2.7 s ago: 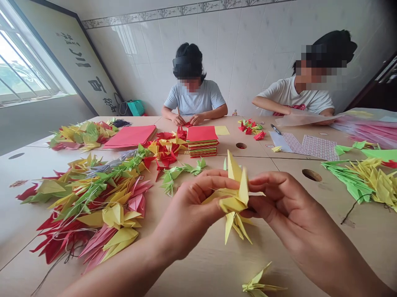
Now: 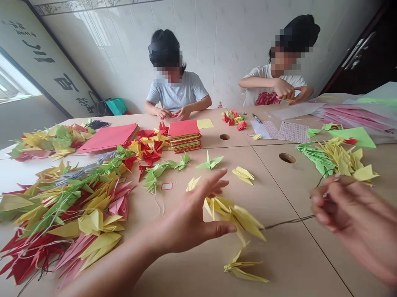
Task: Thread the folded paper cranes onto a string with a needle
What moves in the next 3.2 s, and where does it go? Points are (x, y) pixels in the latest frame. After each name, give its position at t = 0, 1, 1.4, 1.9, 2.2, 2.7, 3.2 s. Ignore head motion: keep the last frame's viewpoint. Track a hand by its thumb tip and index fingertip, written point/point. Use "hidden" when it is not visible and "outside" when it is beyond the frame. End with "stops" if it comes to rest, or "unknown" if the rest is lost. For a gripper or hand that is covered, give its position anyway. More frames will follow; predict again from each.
yellow paper crane: (246, 221) (239, 199) stops
yellow paper crane: (241, 266) (252, 272) (258, 245) (260, 255) (265, 263) (256, 257) (222, 221)
string of yellow paper cranes: (223, 210) (208, 195) stops
needle with dark thread: (318, 198) (284, 204) (270, 239) (266, 250) (262, 247) (256, 241) (250, 236)
left hand: (234, 230)/(225, 170) (244, 277)/(255, 274) (250, 239)/(262, 249) (273, 259)/(262, 244) (278, 270)/(270, 252) (261, 258)/(255, 243) (229, 221)/(232, 218)
right hand: (326, 184)/(322, 194) (287, 213)/(278, 215) (272, 240)/(261, 241) (268, 249)/(267, 266) (267, 245)/(278, 270) (259, 253)/(266, 269) (263, 253)/(254, 252)

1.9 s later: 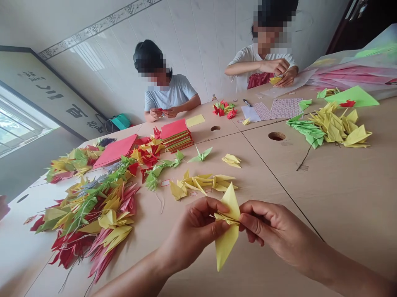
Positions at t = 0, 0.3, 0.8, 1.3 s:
yellow paper crane: (227, 223) (231, 229) (227, 226) (197, 201)
needle with dark thread: (236, 219) (233, 217) (230, 214) (226, 211)
left hand: (233, 223)/(228, 214) (235, 230)/(233, 219) (227, 225)/(225, 215) (201, 200)/(206, 198)
right hand: (235, 218)/(239, 232) (233, 215)/(248, 234) (230, 222)/(240, 235) (234, 222)/(231, 224)

